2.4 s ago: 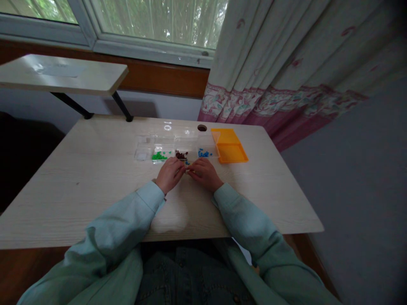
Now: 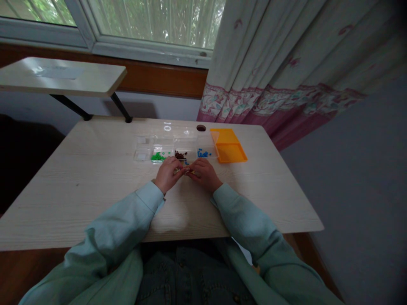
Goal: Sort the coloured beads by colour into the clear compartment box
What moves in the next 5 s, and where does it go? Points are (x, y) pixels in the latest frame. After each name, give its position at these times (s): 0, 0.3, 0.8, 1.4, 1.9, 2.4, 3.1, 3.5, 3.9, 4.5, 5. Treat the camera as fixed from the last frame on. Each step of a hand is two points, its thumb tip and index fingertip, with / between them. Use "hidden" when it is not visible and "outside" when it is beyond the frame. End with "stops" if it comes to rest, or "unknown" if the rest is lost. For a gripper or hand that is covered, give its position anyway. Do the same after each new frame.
small blue bead: (186, 170) (185, 171) (203, 157) (213, 152) hidden hidden hidden hidden hidden hidden hidden
small blue bead: hidden hidden hidden hidden hidden (181, 166) (186, 169) (186, 170) (185, 170) (196, 161) (213, 152)
left hand: (188, 169)/(182, 171) (188, 170)/(183, 173) (179, 162)/(179, 163) (179, 164)/(179, 164) (181, 170)/(179, 165) (180, 169)/(180, 168) (185, 169)/(183, 170) (185, 169)/(183, 173) (185, 170)/(183, 173) (183, 168)/(182, 170) (178, 163)/(177, 166)
right hand: (186, 174)/(185, 170) (186, 174)/(188, 173) (202, 157)/(203, 157) (215, 151)/(215, 152) (214, 151)/(213, 152) (214, 152)/(212, 152) (187, 173)/(183, 167) (187, 172)/(186, 171) (187, 172)/(186, 172) (197, 163)/(195, 162) (214, 152)/(213, 150)

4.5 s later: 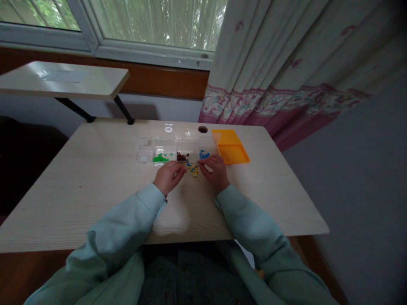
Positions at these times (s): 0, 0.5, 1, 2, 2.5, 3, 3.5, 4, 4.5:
small blue bead: (198, 163) (215, 153) hidden hidden hidden hidden hidden hidden hidden
small blue bead: hidden hidden hidden hidden hidden (186, 167) (188, 168) (199, 161) (213, 154)
left hand: (185, 169)/(184, 172) (180, 165)/(179, 167) (180, 165)/(179, 167) (184, 172)/(183, 168) (185, 172)/(184, 171) (186, 167)/(185, 167) (186, 167)/(186, 169) (179, 161)/(178, 162) (179, 165)/(180, 164)
right hand: (199, 164)/(197, 163) (216, 153)/(215, 152) (215, 153)/(213, 151) (213, 154)/(212, 154) (212, 154)/(211, 154) (191, 173)/(188, 166) (191, 171)/(188, 169) (200, 162)/(200, 161) (215, 153)/(216, 153)

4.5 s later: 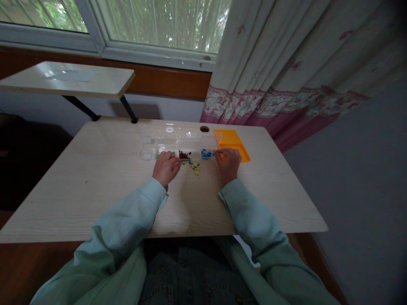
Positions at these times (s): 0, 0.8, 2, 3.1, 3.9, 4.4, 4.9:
small blue bead: hidden hidden hidden (190, 163) (190, 168) (201, 159) (216, 151)
left hand: (181, 163)/(182, 162) (183, 166)/(185, 163) (187, 170)/(185, 166) (188, 165)/(188, 165) (189, 166)/(189, 170) stops
right hand: (216, 152)/(217, 152) (217, 151)/(217, 152) (211, 154)/(210, 154) (192, 168)/(188, 162) (189, 171)/(190, 170) (202, 160)/(201, 162) (218, 151)/(217, 150)

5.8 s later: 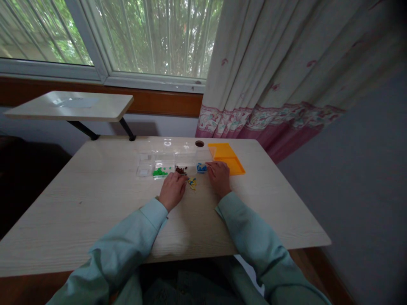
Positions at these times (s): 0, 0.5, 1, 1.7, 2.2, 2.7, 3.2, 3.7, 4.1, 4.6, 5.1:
small blue bead: hidden hidden (182, 178) (186, 180) (185, 180) (205, 168) (211, 165) hidden hidden hidden hidden
right hand: (209, 167)/(206, 163) (207, 167)/(205, 164) (206, 168)/(204, 164) (187, 186)/(185, 181) (188, 185)/(185, 183) (205, 169)/(204, 168) (211, 165)/(210, 165) (209, 166)/(208, 165) (207, 167)/(206, 167) stops

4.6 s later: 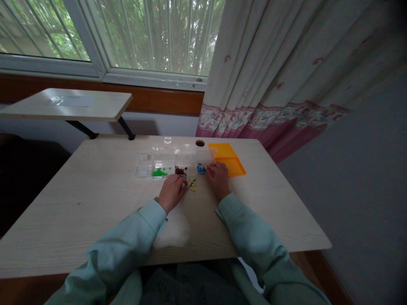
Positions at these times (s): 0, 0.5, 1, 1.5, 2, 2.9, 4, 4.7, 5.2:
small blue bead: hidden (186, 183) (186, 181) (186, 178) (185, 180) (208, 167) hidden hidden hidden
left hand: (187, 187)/(187, 184) (186, 186)/(184, 186) (185, 182)/(182, 183) (184, 179)/(182, 175) (183, 180)/(184, 176) (185, 183)/(186, 177) (184, 180)/(183, 182) (184, 182)/(182, 188) (184, 183)/(184, 189)
right hand: (206, 168)/(206, 168) (206, 168)/(206, 168) (206, 169)/(205, 168) (191, 184)/(186, 179) (188, 186)/(184, 182) (209, 168)/(208, 165) (189, 186)/(187, 180) (188, 188)/(185, 186) (189, 186)/(187, 186)

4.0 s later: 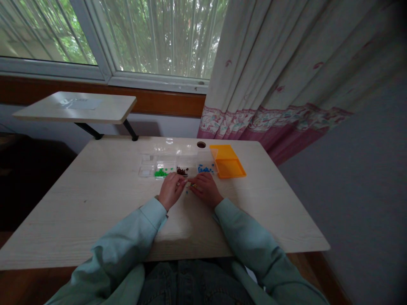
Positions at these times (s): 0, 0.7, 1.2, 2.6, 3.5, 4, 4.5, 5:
small blue bead: (187, 192) (187, 192) (187, 192) (187, 192) (186, 185) (186, 183) (212, 166) (212, 167)
left hand: (185, 181)/(184, 182) (186, 182)/(183, 188) (186, 183)/(186, 189) (189, 194)/(186, 189) (185, 183)/(182, 189) stops
right hand: (191, 187)/(188, 180) (189, 188)/(186, 186) (190, 187)/(188, 186) (195, 181)/(193, 180) (188, 190)/(185, 186) (190, 187)/(187, 186) (212, 168)/(211, 167) (213, 168)/(211, 168)

